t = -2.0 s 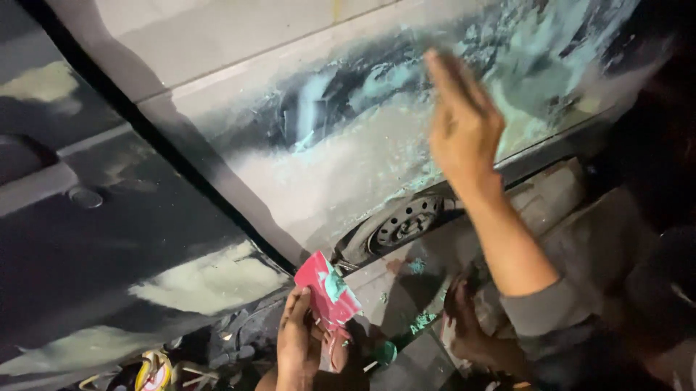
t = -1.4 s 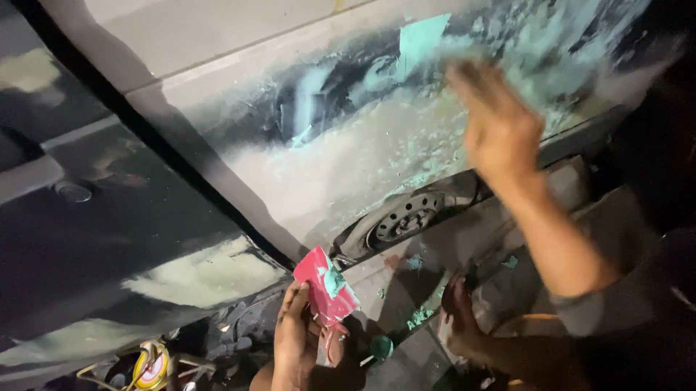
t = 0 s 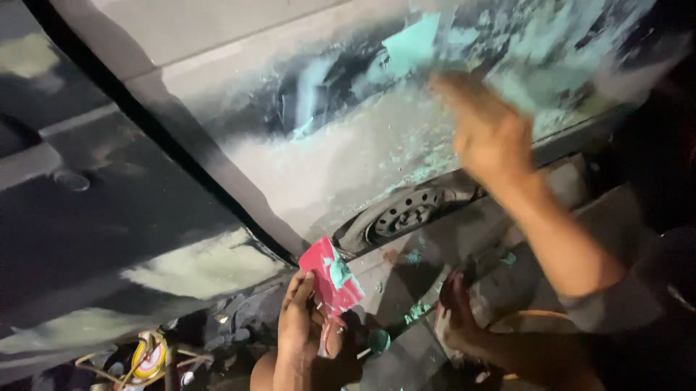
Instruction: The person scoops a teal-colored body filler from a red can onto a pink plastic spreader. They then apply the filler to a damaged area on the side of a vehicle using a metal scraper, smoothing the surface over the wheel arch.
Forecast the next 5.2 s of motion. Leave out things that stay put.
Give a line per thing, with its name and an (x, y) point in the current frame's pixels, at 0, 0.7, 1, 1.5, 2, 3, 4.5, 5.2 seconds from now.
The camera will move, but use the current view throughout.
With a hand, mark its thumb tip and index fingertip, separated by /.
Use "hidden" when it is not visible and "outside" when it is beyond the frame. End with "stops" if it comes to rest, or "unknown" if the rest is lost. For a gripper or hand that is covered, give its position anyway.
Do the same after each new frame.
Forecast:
pink plastic spreader: (331, 277) (334, 279) (330, 280) (329, 278) (329, 280) (334, 278) (328, 282) (311, 284)
metal scraper: (444, 74) (380, 129) (394, 69) (498, 43) (343, 99) (487, 122) (497, 109) (370, 123)
left hand: (312, 278)/(315, 276) (314, 280)/(318, 279) (312, 280)/(314, 281) (308, 281)/(311, 280) (309, 282)/(314, 278) (315, 278)/(318, 278) (308, 281)/(311, 282) (291, 288)/(295, 284)
right hand: (466, 101)/(431, 82) (407, 152)/(370, 128) (418, 110)/(379, 95) (504, 75)/(499, 36) (364, 145)/(334, 107) (483, 150)/(482, 127) (495, 137)/(504, 110) (389, 161)/(373, 135)

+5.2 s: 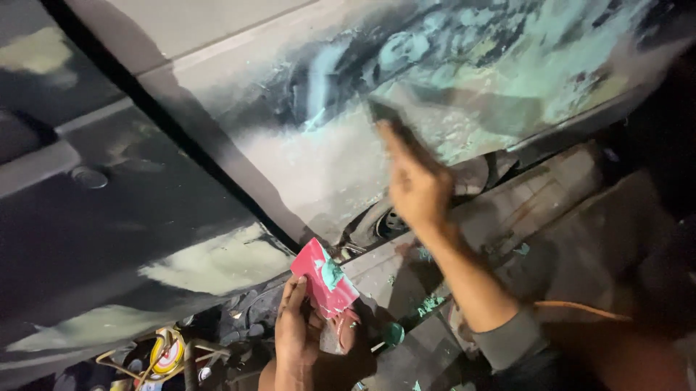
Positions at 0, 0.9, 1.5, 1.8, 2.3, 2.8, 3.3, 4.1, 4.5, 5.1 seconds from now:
pink plastic spreader: (324, 277) (330, 273) (336, 273) (332, 278) (335, 275) (328, 274) (322, 280) (324, 281) (322, 280) (298, 273)
metal scraper: (383, 113) (497, 75) (340, 109) (409, 68) (425, 113) (448, 43) (309, 129) (352, 120) (411, 15) (312, 166)
left hand: (304, 281)/(308, 277) (310, 276)/(313, 277) (315, 275)/(320, 272) (313, 278)/(316, 275) (315, 277)/(318, 275) (308, 278)/(311, 274) (303, 284)/(306, 283) (303, 284)/(306, 282) (302, 284)/(304, 280) (279, 282)/(282, 277)
right hand: (401, 151)/(386, 124) (506, 98)/(515, 72) (358, 151)/(343, 118) (417, 109)/(401, 89) (451, 138)/(431, 121) (461, 78)/(458, 33) (323, 168)/(294, 145) (364, 151)/(337, 144) (417, 38)/(400, 3) (341, 190)/(324, 179)

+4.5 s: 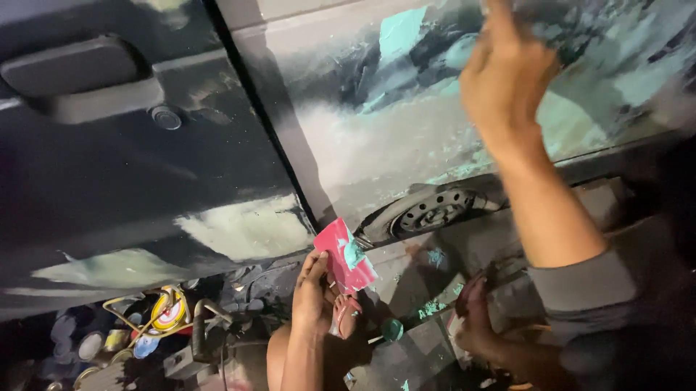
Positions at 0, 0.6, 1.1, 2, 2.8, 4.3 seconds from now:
pink plastic spreader: (345, 256) (322, 247) (373, 229) (379, 227) stops
metal scraper: (489, 11) (360, 144) (445, 204) (439, 207) (427, 225) (436, 226)
left hand: (325, 257)/(328, 254) (303, 252)/(305, 249) (354, 232)/(351, 227) (360, 232)/(360, 231) (361, 233)/(360, 237) (380, 237)/(375, 247)
right hand: (489, 34)/outside (383, 171)/(369, 157) (448, 220)/(455, 209) (447, 227)/(454, 215) (430, 245)/(430, 239) (442, 233)/(444, 222)

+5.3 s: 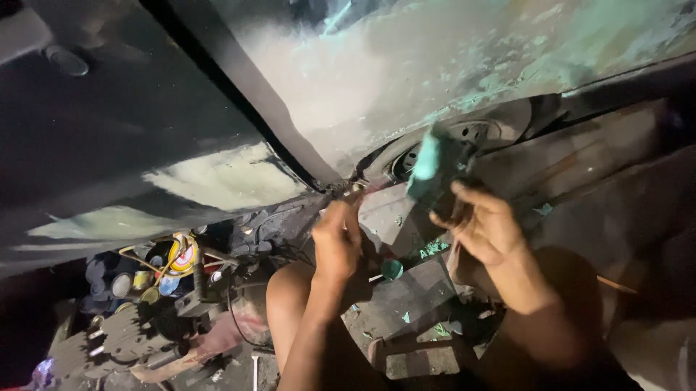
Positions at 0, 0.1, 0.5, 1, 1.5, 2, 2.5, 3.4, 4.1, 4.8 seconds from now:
pink plastic spreader: (357, 195) (361, 192) (385, 199) (372, 195) (331, 171) (390, 184) (389, 191) (391, 197) (372, 196) (343, 179)
metal scraper: (440, 168) (455, 156) (429, 179) (416, 199) (435, 171) (429, 172) (438, 176) (437, 179) (401, 196) (439, 181)
left hand: (351, 208)/(356, 202) (346, 200)/(344, 201) (362, 200)/(360, 205) (351, 199)/(347, 202) (317, 188)/(314, 196) (370, 209)/(382, 201) (369, 210)/(381, 202) (372, 201)/(369, 210) (351, 199)/(351, 204) (326, 193)/(325, 200)
right hand: (447, 178)/(444, 166) (463, 168)/(466, 155) (435, 198)/(437, 186) (418, 217)/(415, 211) (436, 182)/(445, 170) (433, 183)/(438, 174) (451, 187)/(457, 187) (440, 199)/(445, 190) (429, 222)/(415, 212) (450, 195)/(455, 177)

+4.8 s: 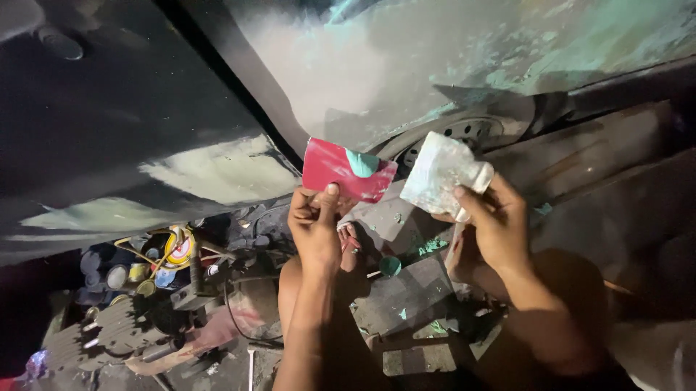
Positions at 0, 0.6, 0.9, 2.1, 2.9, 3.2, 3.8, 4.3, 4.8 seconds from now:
pink plastic spreader: (347, 172) (410, 190) (404, 192) (400, 197) (391, 196) (383, 192) (365, 195) (381, 220) (382, 216)
metal scraper: (445, 176) (449, 172) (445, 176) (456, 175) (428, 198) (424, 197) (441, 176) (401, 204) (413, 210)
left hand: (329, 185)/(328, 193) (382, 211)/(395, 206) (391, 213)/(395, 202) (380, 196)/(377, 207) (371, 197)/(365, 208) (363, 197)/(358, 208) (346, 194)/(342, 205) (369, 204)/(376, 202) (370, 201)/(376, 200)
right hand: (455, 190)/(461, 172) (453, 192)/(457, 192) (450, 194)/(455, 184) (458, 199)/(466, 191) (436, 212)/(431, 201) (439, 218)/(431, 206) (462, 204)/(454, 188) (440, 214)/(411, 204) (441, 218)/(410, 214)

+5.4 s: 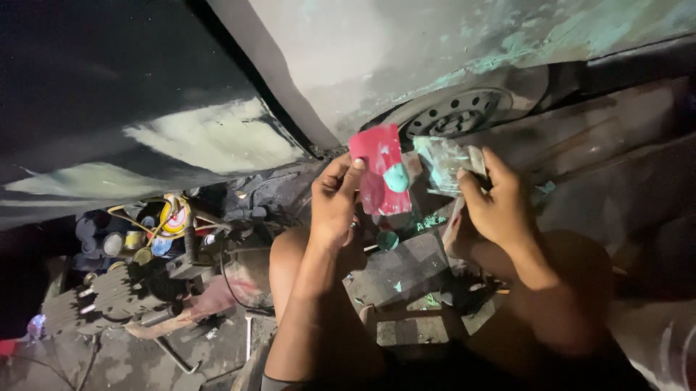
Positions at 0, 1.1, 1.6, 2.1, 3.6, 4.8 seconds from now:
pink plastic spreader: (380, 171) (409, 172) (390, 173) (393, 171) (382, 172) (403, 171)
metal scraper: (448, 165) (449, 161) (447, 160) (470, 141) (408, 173) (442, 165)
left hand: (362, 159)/(365, 155) (380, 189)/(392, 193) (370, 185)/(376, 195) (371, 172)/(368, 181) (365, 173)/(360, 185) (382, 188)/(392, 190)
right hand: (464, 175)/(464, 158) (452, 173)/(465, 182) (457, 167)/(460, 167) (480, 163)/(496, 149) (435, 206)/(427, 192) (444, 176)/(452, 181)

